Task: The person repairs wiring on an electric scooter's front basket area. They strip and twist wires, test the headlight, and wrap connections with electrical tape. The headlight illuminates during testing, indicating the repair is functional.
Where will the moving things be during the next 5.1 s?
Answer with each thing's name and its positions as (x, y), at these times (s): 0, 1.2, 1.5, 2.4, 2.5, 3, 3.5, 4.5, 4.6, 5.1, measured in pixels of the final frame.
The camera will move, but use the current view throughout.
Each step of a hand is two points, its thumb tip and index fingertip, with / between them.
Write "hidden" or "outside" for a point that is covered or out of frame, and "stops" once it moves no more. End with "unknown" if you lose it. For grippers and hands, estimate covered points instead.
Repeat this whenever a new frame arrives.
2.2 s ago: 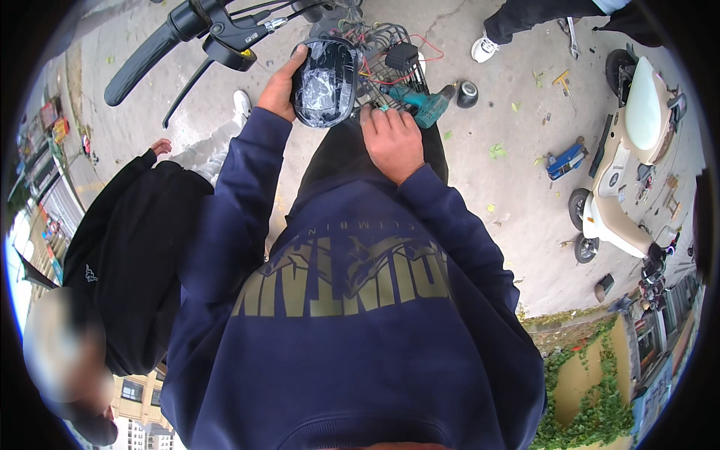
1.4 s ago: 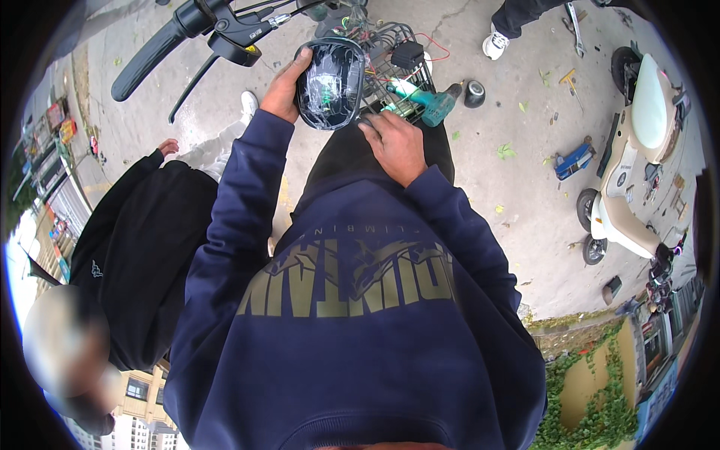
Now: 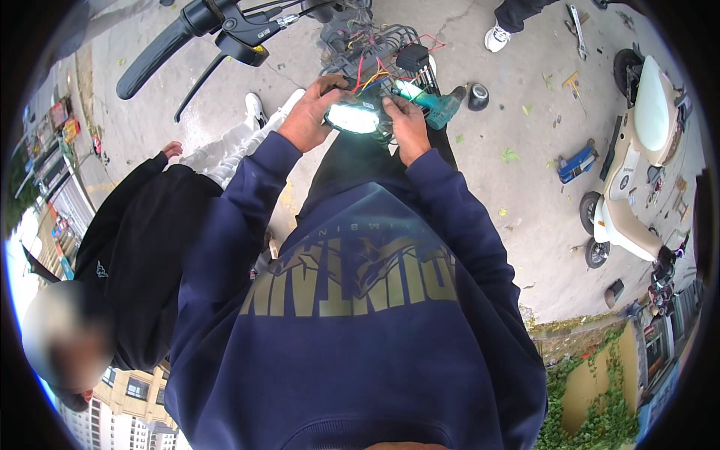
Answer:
black LED headlight: (354, 115) (351, 109) (350, 108) (354, 110) (356, 115) (361, 119) (363, 119) (370, 118) (366, 114) (360, 111)
left hand: (336, 124)/(351, 100) (342, 126)/(344, 92) (341, 126)/(342, 93) (344, 126)/(353, 95) (346, 128)/(356, 98) (350, 131)/(363, 103) (351, 132)/(365, 107) (360, 123)/(368, 100) (358, 124)/(364, 99) (348, 127)/(359, 96)
right hand: (387, 100)/(384, 99) (399, 107)/(400, 96) (398, 93)/(400, 84) (387, 62)/(388, 58) (378, 61)/(379, 56) (375, 64)/(382, 59) (411, 49)/(408, 49) (399, 117)/(395, 99) stops

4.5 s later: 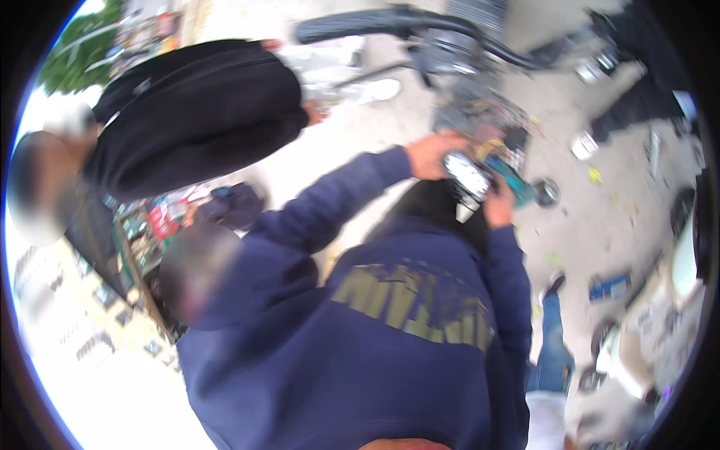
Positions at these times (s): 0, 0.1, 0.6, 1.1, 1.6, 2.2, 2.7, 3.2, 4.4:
black LED headlight: (467, 175) (464, 171) (462, 166) (457, 166) (458, 170) (462, 142) (473, 120) stops
teal cordless drill: (515, 184) (515, 184) (515, 184) (515, 184) (515, 184) (515, 184) (515, 184) (515, 184) (551, 252)
left hand: (457, 176)/(472, 159) (454, 177)/(469, 157) (446, 175)/(466, 152) (442, 171)/(463, 146) (441, 172)/(462, 154) (438, 144)/(452, 142) (451, 152)/(464, 146) (408, 30)/outside (380, 1)/outside
right hand: (485, 186)/(487, 168) (481, 190)/(490, 170) (482, 185)/(488, 170) (474, 183)/(475, 175) (474, 180)/(482, 172) (476, 182)/(485, 174) (475, 210)/(481, 209) (515, 210)/(519, 220) (552, 253)/(553, 254)

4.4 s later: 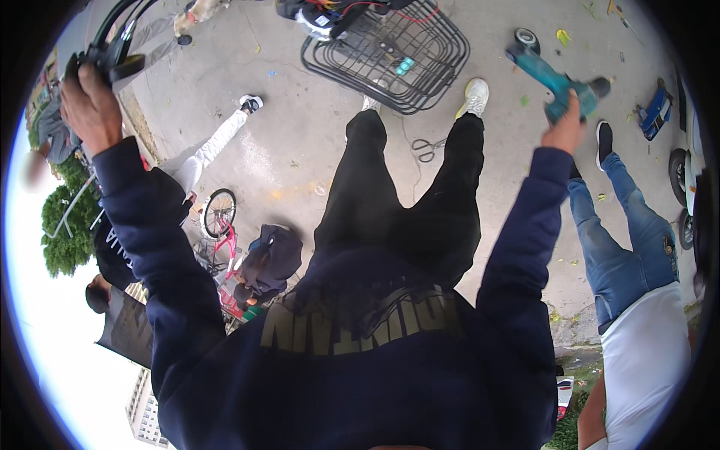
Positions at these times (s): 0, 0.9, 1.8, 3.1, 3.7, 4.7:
teal cordless drill: (561, 89) (386, 230) (454, 130) hidden (440, 167) (440, 167)
black tape roll with yellow core: (124, 67) (124, 67) hidden (131, 125) (215, 221) (194, 279)
left hand: (88, 66)/(78, 59) (163, 65)/(115, 54) (267, 137)/(264, 122) (199, 131)/(186, 115) (252, 199)/(248, 174) (264, 241)/(248, 206)
right hand: (568, 93)/(571, 95) (384, 228)/(397, 236) (458, 137)/(461, 140) (170, 113)/(162, 102) (253, 195)/(260, 166) (261, 231)/(283, 206)

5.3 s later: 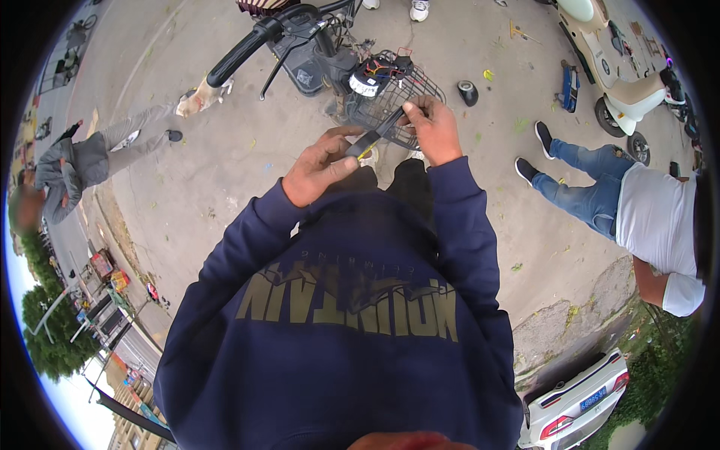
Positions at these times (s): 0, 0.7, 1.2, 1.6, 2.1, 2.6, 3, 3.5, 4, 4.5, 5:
black tape roll with yellow core: (361, 147) (390, 148) (386, 140) (368, 151) (342, 187) (282, 79) (300, 52) stops
strip of black electrical tape: (389, 121) (398, 160) (398, 158) hidden hidden hidden hidden hidden (363, 174) (355, 161) (389, 158)
left hand: (354, 159)/(361, 153) (379, 136)/(385, 145) (386, 139)/(378, 138) (367, 173)/(361, 159) (341, 207)/(334, 187) (311, 92)/(266, 69) (329, 66)/(280, 47) (341, 137)/(338, 109) (350, 188)/(358, 175) (346, 171)/(343, 168) (377, 162)/(375, 160)
right hand: (406, 107)/(405, 110) (401, 167)/(406, 143) (395, 157)/(393, 153) (378, 171)/(381, 172) (407, 139)/(408, 145) (420, 160)/(416, 164) (364, 114)/(360, 117) (395, 155)/(396, 140) (365, 179)/(349, 173) (356, 174)/(353, 173) (385, 170)/(382, 172)

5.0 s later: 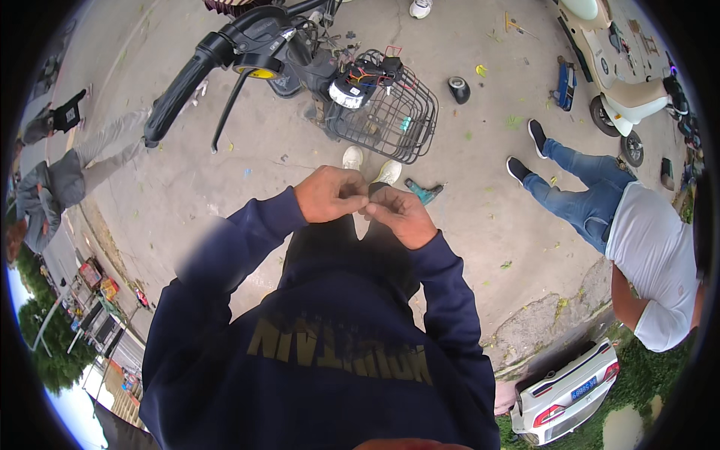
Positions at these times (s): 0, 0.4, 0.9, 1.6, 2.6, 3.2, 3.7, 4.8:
strip of black electrical tape: (375, 191) (457, 49) (387, 71) (391, 75) (392, 68) (393, 67) (385, 69) (373, 74)
red and yellow headlight wires: (359, 75) (359, 75) (372, 74) (375, 79) (376, 71) (379, 69) (376, 70) (372, 67)
left hand: (361, 197)/(359, 193) (363, 103)/(361, 91) (368, 90)/(368, 83) (362, 84)/(373, 76) (374, 81)/(371, 74) (378, 78)/(368, 73) (377, 83)/(368, 77) (365, 80)/(364, 62)
right hand: (370, 207)/(366, 206) (457, 64)/(447, 62) (388, 76)/(382, 77) (393, 80)/(387, 75) (394, 72)/(388, 69) (395, 68)/(388, 66) (391, 71)/(385, 69) (376, 77)/(375, 74)

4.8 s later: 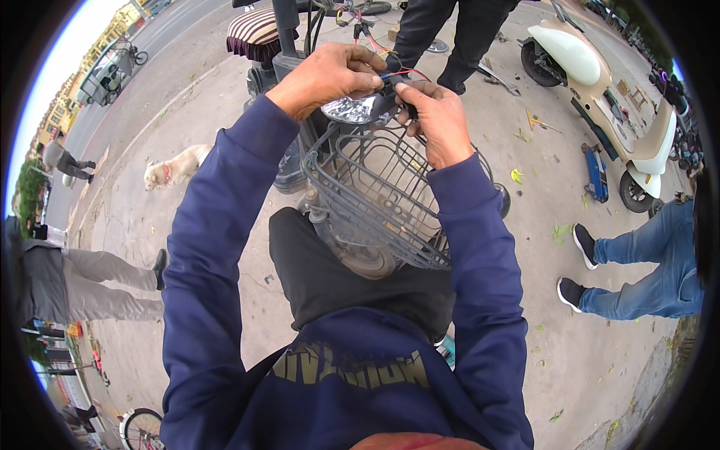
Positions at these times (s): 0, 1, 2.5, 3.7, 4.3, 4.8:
left hand: (380, 84)/(381, 68) (380, 86)/(384, 79) (390, 80)/(383, 76) (396, 85)/(388, 82) (385, 77)/(383, 69) (380, 85)/(378, 77)
right hand: (400, 86)/(397, 91) (399, 84)/(394, 84) (398, 89)/(393, 88) (399, 76)/(399, 84) (396, 72)/(388, 88) (391, 72)/(387, 86)

